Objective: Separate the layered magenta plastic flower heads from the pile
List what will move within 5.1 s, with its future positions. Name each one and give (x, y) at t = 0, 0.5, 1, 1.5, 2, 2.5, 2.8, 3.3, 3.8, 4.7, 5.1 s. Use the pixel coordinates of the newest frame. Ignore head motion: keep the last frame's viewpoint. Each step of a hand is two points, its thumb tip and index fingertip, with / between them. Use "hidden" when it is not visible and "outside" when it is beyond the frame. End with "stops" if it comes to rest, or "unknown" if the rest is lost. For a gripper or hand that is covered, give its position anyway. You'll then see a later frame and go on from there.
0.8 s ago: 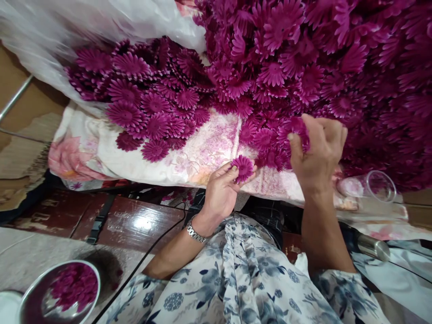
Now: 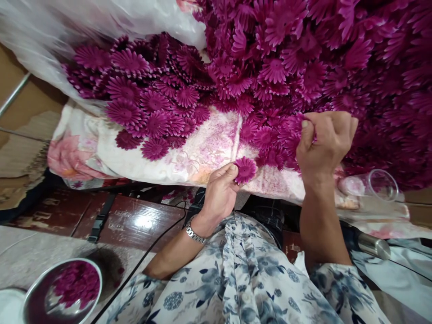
layered magenta flower head: (245, 169) (243, 174) (243, 170) (249, 172) (254, 173) (247, 170) (242, 167) (231, 167) (244, 174) (241, 169) (246, 169)
left hand: (243, 164)/(242, 173) (247, 166)/(249, 171) (241, 163)/(238, 173) (252, 164)/(249, 161) (257, 167)/(255, 163) (247, 165)/(246, 161) (244, 163)/(241, 158) (234, 159)/(235, 156) (249, 169)/(254, 163) (249, 170)/(245, 159) (246, 169)/(248, 157)
right hand: (305, 125)/(303, 121) (244, 169)/(244, 174) (259, 166)/(254, 170) (356, 185)/(379, 174) (357, 187)/(365, 185) (310, 178)/(308, 174) (261, 175)/(249, 166) (244, 181)/(236, 171) (249, 170)/(246, 173) (293, 138)/(294, 130) (266, 163)/(266, 157)

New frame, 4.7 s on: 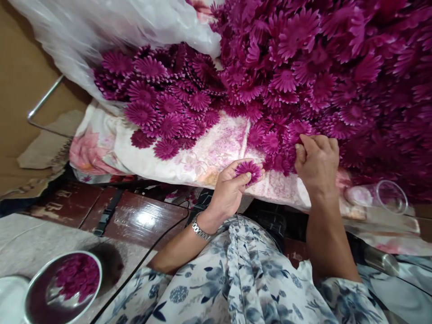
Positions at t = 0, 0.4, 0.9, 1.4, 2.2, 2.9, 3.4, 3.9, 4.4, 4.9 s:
layered magenta flower head: (248, 172) (253, 171) (251, 177) (247, 169) (251, 175) (249, 171) (254, 168) (254, 170) (264, 175) (261, 178)
magenta flower petal layer: hidden hidden (256, 175) (269, 162) hidden hidden hidden hidden hidden hidden
left hand: (256, 173)/(252, 162) (253, 172)/(255, 161) (256, 173)/(257, 165) (247, 166)/(250, 160) (253, 171)/(255, 163) (251, 169)/(252, 162) (253, 166)/(253, 158) (255, 169)/(255, 163) (265, 185)/(261, 176) (261, 179)/(256, 181)
right hand: (300, 144)/(300, 136) (273, 167)/(273, 161) (260, 173)/(255, 175) (273, 167)/(268, 160) (264, 170)/(259, 172) (273, 166)/(266, 158) (319, 142)/(321, 128) (266, 170)/(262, 163) (265, 177)/(269, 173) (267, 181)/(269, 163)

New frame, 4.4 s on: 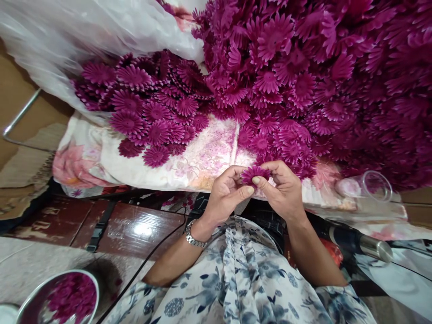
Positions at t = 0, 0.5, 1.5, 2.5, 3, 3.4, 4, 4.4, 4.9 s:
layered magenta flower head: (254, 176) (251, 178) (252, 189) (244, 182) (244, 184) (248, 182) (239, 177) (247, 180) (245, 181)
magenta flower petal layer: hidden hidden hidden hidden hidden (253, 182) (263, 170) (261, 173) (258, 178)
left hand: (255, 185)/(251, 176) (251, 180)/(247, 182) (254, 174)/(246, 195) (251, 180)/(243, 181) (249, 175)/(243, 187) (250, 179)/(246, 188) (243, 176)/(238, 176) (250, 172)/(245, 177) (254, 184)/(244, 185)
right hand: (255, 177)/(259, 173) (257, 181)/(258, 163) (258, 183)/(256, 170) (305, 153)/(301, 153) (264, 177)/(260, 168) (257, 179)/(255, 181) (272, 171)/(267, 170) (259, 178)/(255, 173) (254, 184)/(257, 178)

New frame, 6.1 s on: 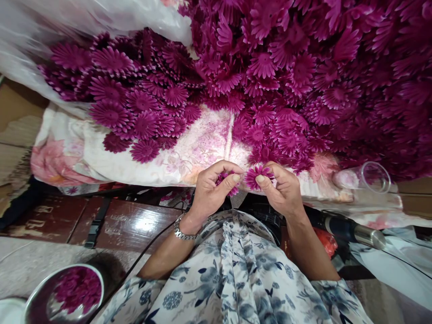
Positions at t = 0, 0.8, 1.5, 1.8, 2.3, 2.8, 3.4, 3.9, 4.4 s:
layered magenta flower head: (228, 182) (227, 165) (244, 177) (238, 175) (243, 180) (234, 184) hidden hidden hidden
magenta flower petal layer: (258, 176) (270, 177) (259, 174) (255, 170) (259, 171) (253, 183) hidden hidden hidden
left hand: (240, 176)/(242, 175) (225, 162)/(217, 169) (251, 176)/(249, 176) (247, 171)/(244, 178) (247, 183)/(254, 173) (247, 180)/(250, 185) (271, 119)/(275, 116) (290, 127)/(305, 106) (281, 137)/(290, 129)
right hand: (258, 176)/(261, 184) (272, 173)/(271, 180) (255, 169)/(260, 180) (252, 179)/(255, 179) (254, 174)/(261, 186) (246, 188)/(252, 188) (306, 128)/(312, 124) (288, 144)/(295, 124) (277, 161)/(289, 132)

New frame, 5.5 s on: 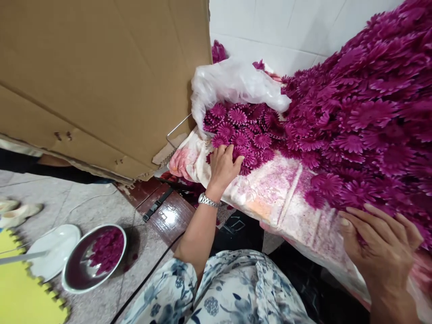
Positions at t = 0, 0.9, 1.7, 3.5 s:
left hand: (240, 156)/(234, 147) (268, 179)/(275, 172) (249, 178)/(257, 176) (287, 176)/(301, 164)
right hand: (341, 220)/(340, 216) (342, 223)/(343, 222) (288, 185)/(286, 184) (292, 174)/(283, 155)

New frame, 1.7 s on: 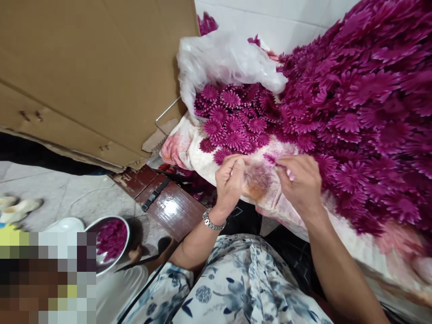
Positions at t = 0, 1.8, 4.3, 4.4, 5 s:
left hand: (241, 161)/(250, 159) (280, 158)/(295, 146) (251, 164)/(266, 149) unknown
right hand: (282, 168)/(279, 167) (285, 157)/(277, 138) (262, 182)/(269, 146) (252, 194)/(262, 152) (284, 172)/(293, 141)

